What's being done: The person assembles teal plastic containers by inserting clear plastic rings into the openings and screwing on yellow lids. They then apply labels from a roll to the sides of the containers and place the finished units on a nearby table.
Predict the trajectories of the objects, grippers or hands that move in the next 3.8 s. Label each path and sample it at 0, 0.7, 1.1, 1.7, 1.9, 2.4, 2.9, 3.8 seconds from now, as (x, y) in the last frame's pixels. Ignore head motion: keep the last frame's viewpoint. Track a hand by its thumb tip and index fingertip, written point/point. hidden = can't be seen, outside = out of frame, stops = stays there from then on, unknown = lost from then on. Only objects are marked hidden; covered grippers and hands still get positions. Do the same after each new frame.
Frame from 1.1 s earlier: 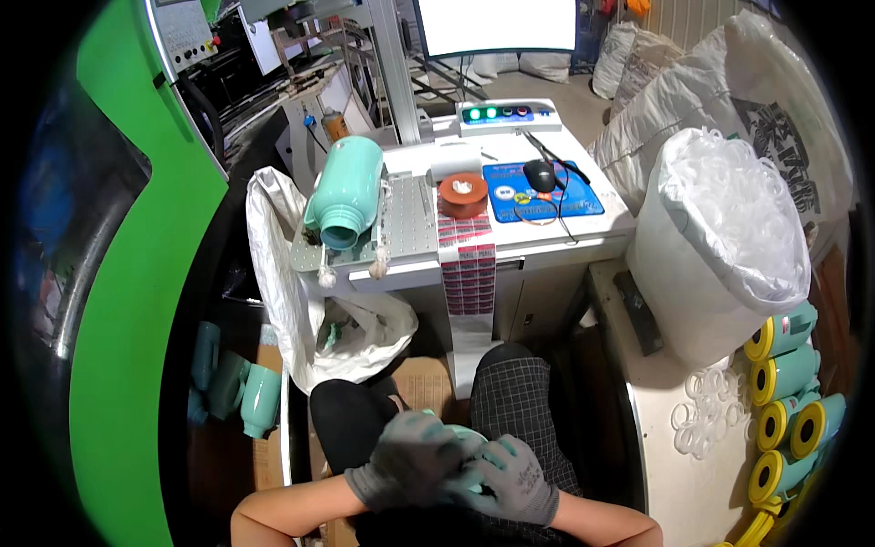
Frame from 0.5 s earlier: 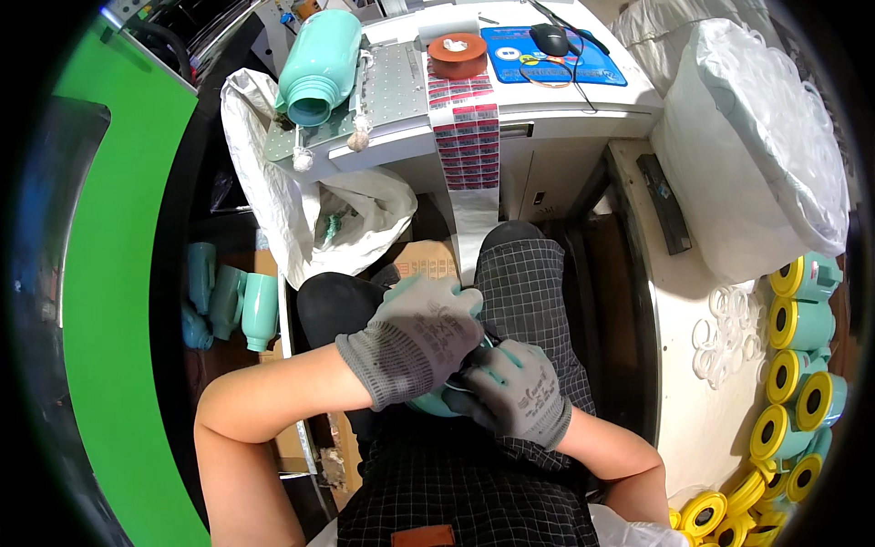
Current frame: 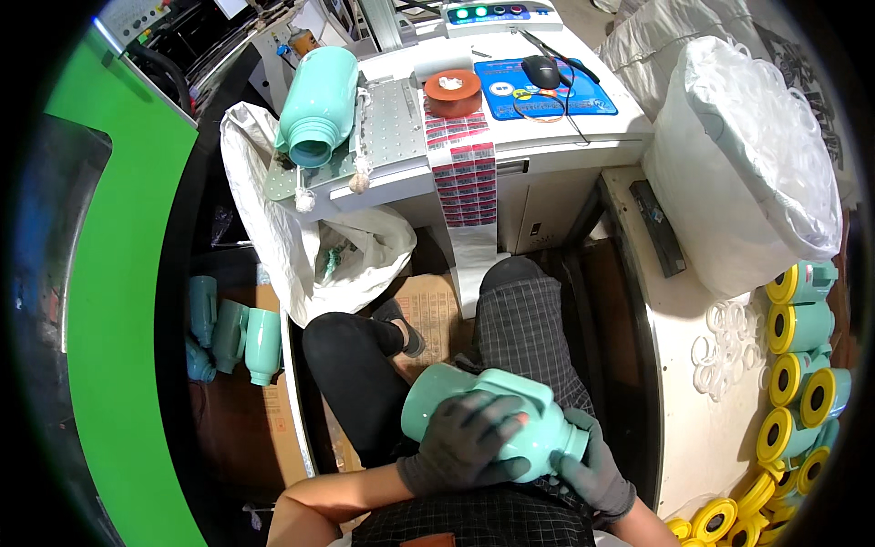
teal plastic container with handle: (492, 421) (559, 314) (560, 319) (550, 322) (582, 300) (426, 114) (312, 102) (350, 100)
teal plastic container with handle: (319, 104) (319, 104) (319, 104) (319, 104) (319, 104) (289, 331) (400, 410) (438, 387)
small red and white label: hidden hidden (489, 247) (515, 286) (566, 247) (348, 91) hidden hidden
left hand: (519, 456)/(513, 410) (458, 157)/(447, 150) (477, 254)/(479, 252) (479, 291)/(448, 298) (383, 211)/(350, 175) (353, 378)/(280, 334) (418, 380)/(393, 340) (372, 356)/(377, 304)
right hand: (557, 452)/(572, 413) (560, 416)/(623, 359) (555, 416)/(622, 364) (553, 417)/(615, 366) (603, 391)/(657, 334) (460, 201)/(481, 115) (322, 154)/(296, 137) (755, 441)/(774, 447)

